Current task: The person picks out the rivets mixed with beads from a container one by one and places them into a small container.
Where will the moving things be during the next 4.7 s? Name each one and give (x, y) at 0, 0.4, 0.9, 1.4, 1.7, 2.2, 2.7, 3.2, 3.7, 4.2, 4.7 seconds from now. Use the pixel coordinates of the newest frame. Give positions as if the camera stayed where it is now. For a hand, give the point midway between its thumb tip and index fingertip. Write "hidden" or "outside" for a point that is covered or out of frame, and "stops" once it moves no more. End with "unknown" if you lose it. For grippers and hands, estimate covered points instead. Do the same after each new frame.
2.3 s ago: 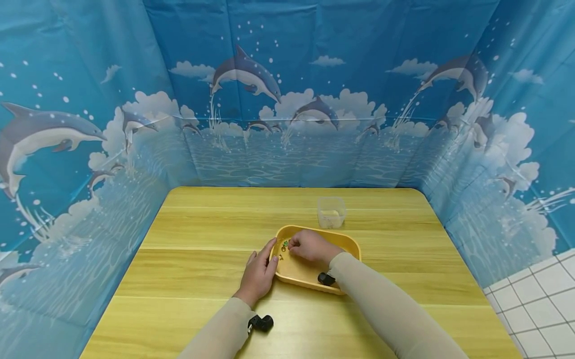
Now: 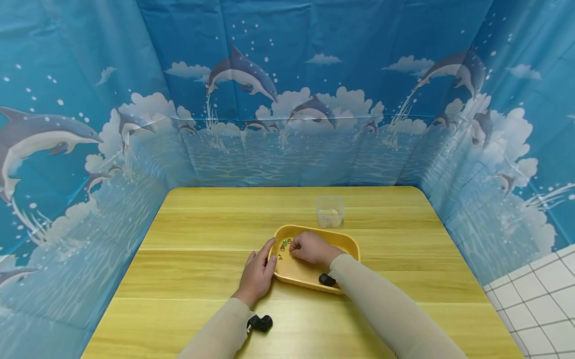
small metal rivet: hidden hidden hidden hidden hidden (293, 256) (293, 257) (293, 257) (295, 240) (313, 217) (328, 203)
right hand: (299, 254) (299, 256) (300, 256) (300, 256) (300, 256) (301, 257) (302, 257) (300, 256) (304, 242) (322, 219) (337, 205)

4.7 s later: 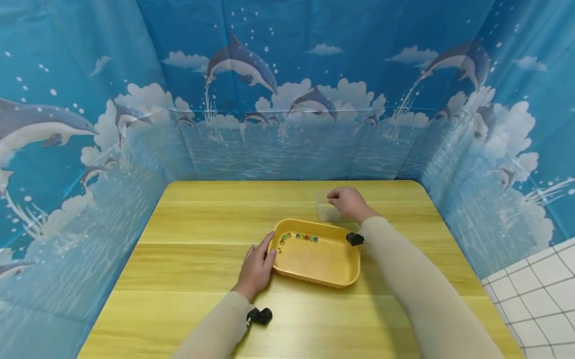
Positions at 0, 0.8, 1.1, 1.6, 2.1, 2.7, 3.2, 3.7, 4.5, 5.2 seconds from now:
right hand: (337, 200) (336, 197) (336, 196) (336, 195) (302, 216) (290, 238) (290, 241) stops

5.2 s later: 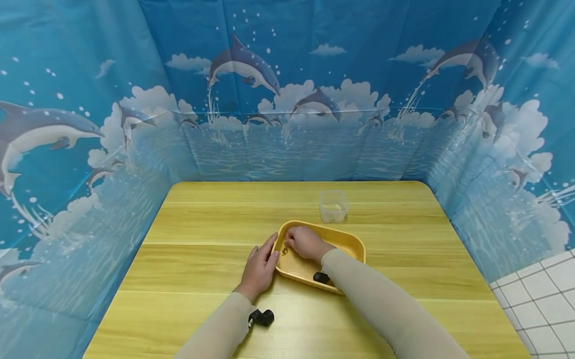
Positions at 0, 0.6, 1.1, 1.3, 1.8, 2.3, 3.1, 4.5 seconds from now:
small metal rivet: hidden (287, 240) (294, 223) (299, 219) (314, 207) (327, 197) (334, 193) hidden
left hand: (286, 242) (291, 246) (294, 252) stops
right hand: (295, 244) (295, 241) (302, 226) (307, 221) (322, 208) (335, 198) (341, 194) (299, 230)

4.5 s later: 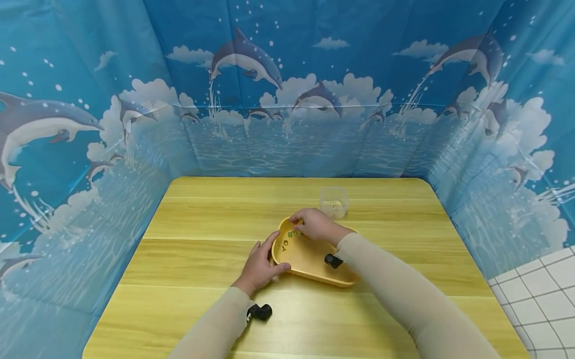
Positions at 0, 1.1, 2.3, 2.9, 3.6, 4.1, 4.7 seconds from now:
small metal rivet: (284, 248) hidden hidden hidden hidden (285, 242) (293, 227)
right hand: (300, 225) (293, 251) (292, 252) (295, 250) (295, 249) (294, 243) (302, 229)

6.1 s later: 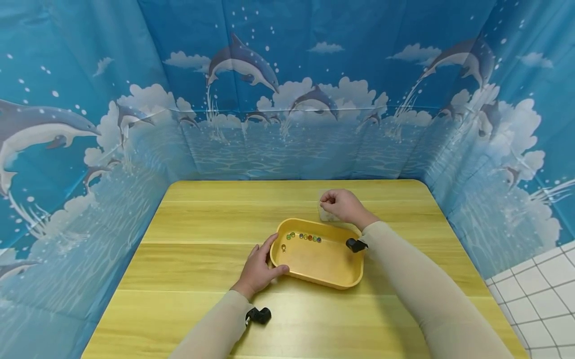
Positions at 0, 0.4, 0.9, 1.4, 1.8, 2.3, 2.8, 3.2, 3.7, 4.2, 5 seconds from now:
small metal rivet: (321, 204) (326, 200) (330, 199) (331, 199) (331, 200) hidden hidden hidden hidden hidden hidden
right hand: (329, 205) (335, 200) (338, 199) (339, 199) (339, 199) (335, 200) (308, 223) (299, 236) (295, 244) (294, 248) (294, 252)

